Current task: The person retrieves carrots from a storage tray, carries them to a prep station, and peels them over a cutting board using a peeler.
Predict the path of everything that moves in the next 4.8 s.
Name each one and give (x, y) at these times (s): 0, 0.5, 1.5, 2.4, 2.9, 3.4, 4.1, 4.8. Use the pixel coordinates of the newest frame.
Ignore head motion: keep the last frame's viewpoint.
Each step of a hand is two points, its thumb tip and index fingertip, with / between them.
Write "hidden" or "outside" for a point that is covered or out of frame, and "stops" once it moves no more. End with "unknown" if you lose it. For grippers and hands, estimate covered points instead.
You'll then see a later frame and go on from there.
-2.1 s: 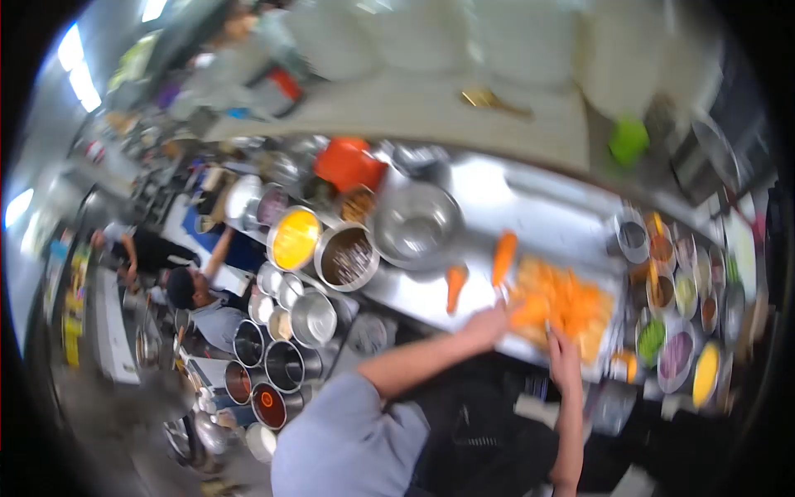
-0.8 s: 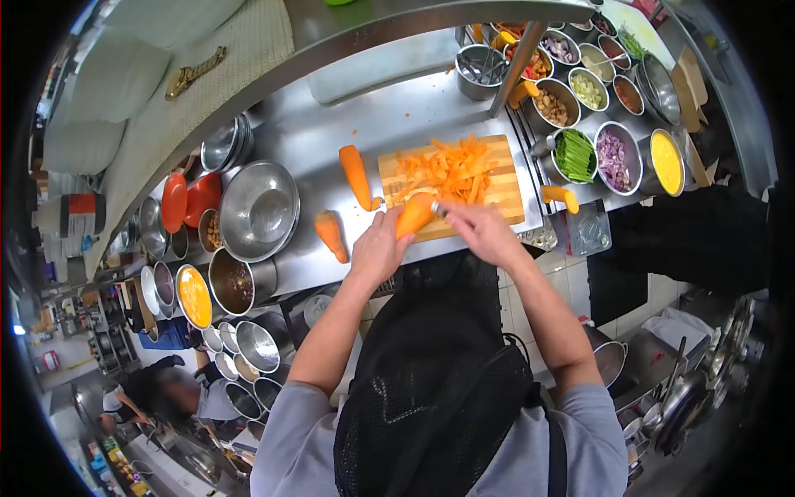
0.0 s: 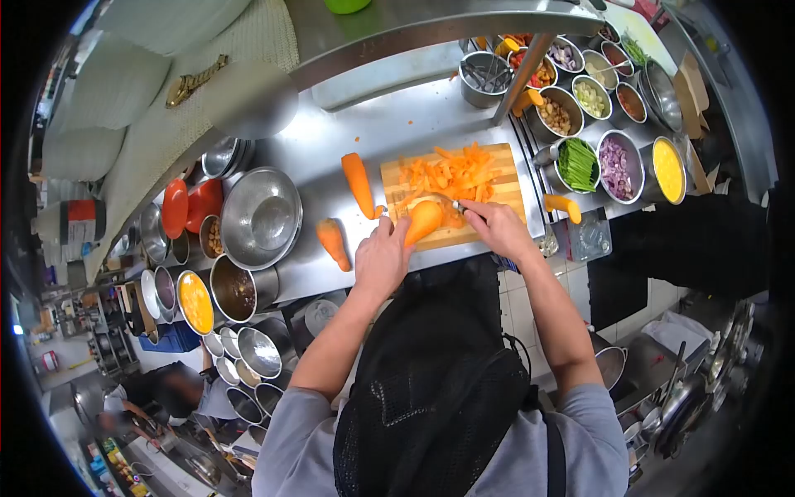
large peeled carrot: (422, 220) (424, 221) (417, 225) (422, 220) (426, 219) (418, 231) (408, 232) (416, 229)
black-handled peeler: (458, 206) (449, 210) (440, 216) (451, 212) (451, 189) (440, 178) (463, 199) (460, 215)
left hand: (411, 249)/(406, 222) (407, 250)/(411, 222) (416, 242)/(404, 220) (413, 253)/(414, 229) (406, 253)/(414, 228) (404, 261)/(399, 234) (391, 260)/(386, 245) (392, 261)/(418, 231)
right hand: (469, 215)/(464, 203) (465, 218)/(457, 206) (456, 229)/(450, 214) (460, 222)/(455, 211) (445, 212)/(455, 188) (442, 200)/(450, 175) (468, 214)/(470, 196) (465, 231)/(467, 211)

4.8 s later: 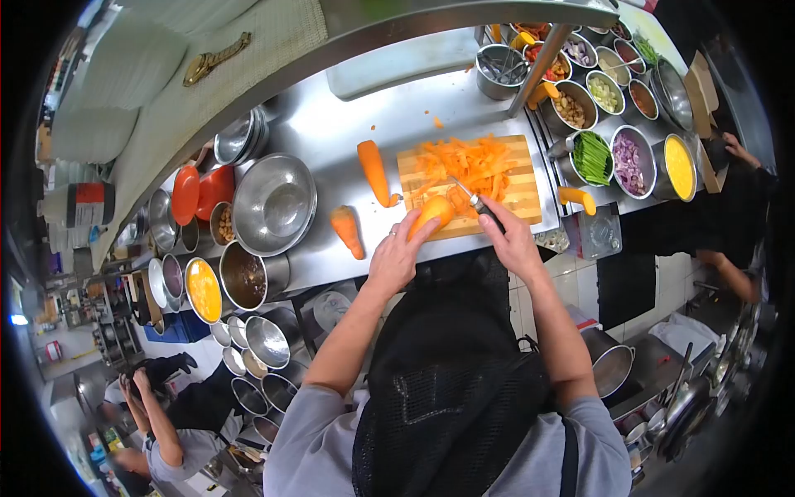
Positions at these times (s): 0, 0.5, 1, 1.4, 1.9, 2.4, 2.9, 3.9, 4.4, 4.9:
large peeled carrot: (432, 216) (437, 218) (344, 167) (357, 174) stops
short tapered carrot: (347, 230) (347, 230) (347, 230) (348, 215) (417, 217) (431, 216) (428, 222) (419, 212) stops
black-handled peeler: (477, 203) (468, 212) (477, 205) (469, 206) (472, 192) (434, 233) (453, 218) (475, 205) (474, 199) (468, 211)
left hand: (407, 249)/(435, 219) (408, 252)/(443, 223) (364, 187)/(335, 160) (349, 211)/(324, 190) (405, 214)/(390, 214) (413, 222)/(428, 227) (411, 223)/(426, 225) (408, 220)/(410, 218) (412, 221)/(407, 213) (412, 228)/(401, 215)
right hand: (482, 218)/(484, 199) (478, 223)/(478, 209) (482, 216)/(481, 201) (477, 220)/(478, 202) (481, 212)/(483, 191) (447, 252)/(444, 226) (466, 234)/(460, 212) (484, 221)/(483, 202) (482, 213)/(482, 195) (480, 221)/(466, 219)

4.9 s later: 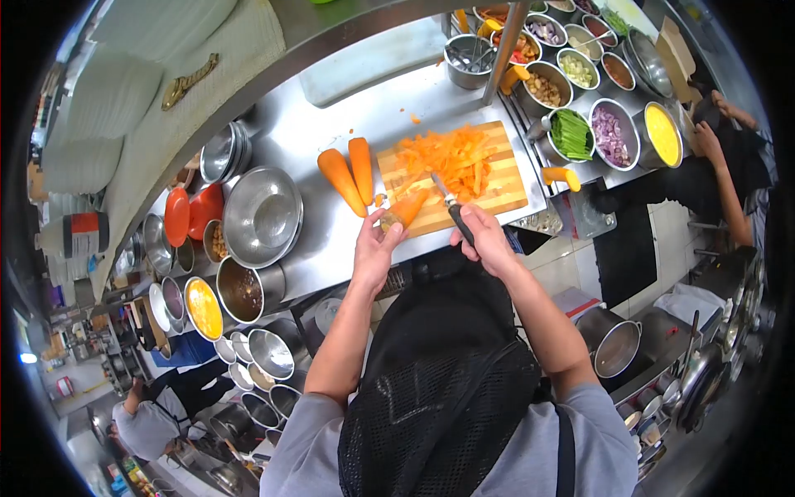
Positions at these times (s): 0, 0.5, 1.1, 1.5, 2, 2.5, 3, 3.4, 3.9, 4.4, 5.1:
black-handled peeler: (451, 201) (450, 193) (450, 196) (449, 196) (443, 206) (420, 216) (421, 210) (457, 195) (418, 214) (449, 203) (450, 201)
right hand: (464, 210)/(450, 209) (460, 209)/(457, 189) (460, 210)/(458, 194) (460, 213)/(458, 197) (452, 220)/(450, 202) (433, 236)/(428, 215) (432, 226)/(428, 206) (465, 207)/(465, 191) (432, 233)/(429, 212) (459, 220)/(459, 202) (459, 217)/(458, 197)

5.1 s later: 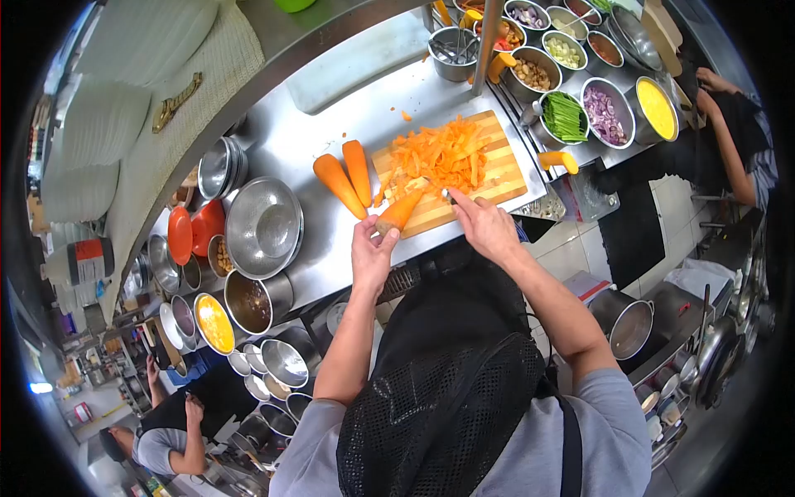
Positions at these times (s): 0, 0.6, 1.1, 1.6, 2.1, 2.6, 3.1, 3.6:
black-handled peeler: (447, 195) (430, 204) (408, 221) (442, 201) (440, 193) (436, 193) (417, 203) (452, 189)
right hand: (458, 211)/(455, 190) (437, 229)/(435, 210) (423, 237)/(417, 215) (451, 213)/(450, 199) (450, 208)/(447, 191) (444, 207)/(443, 191) (428, 222)/(425, 199) (460, 201)/(460, 187)

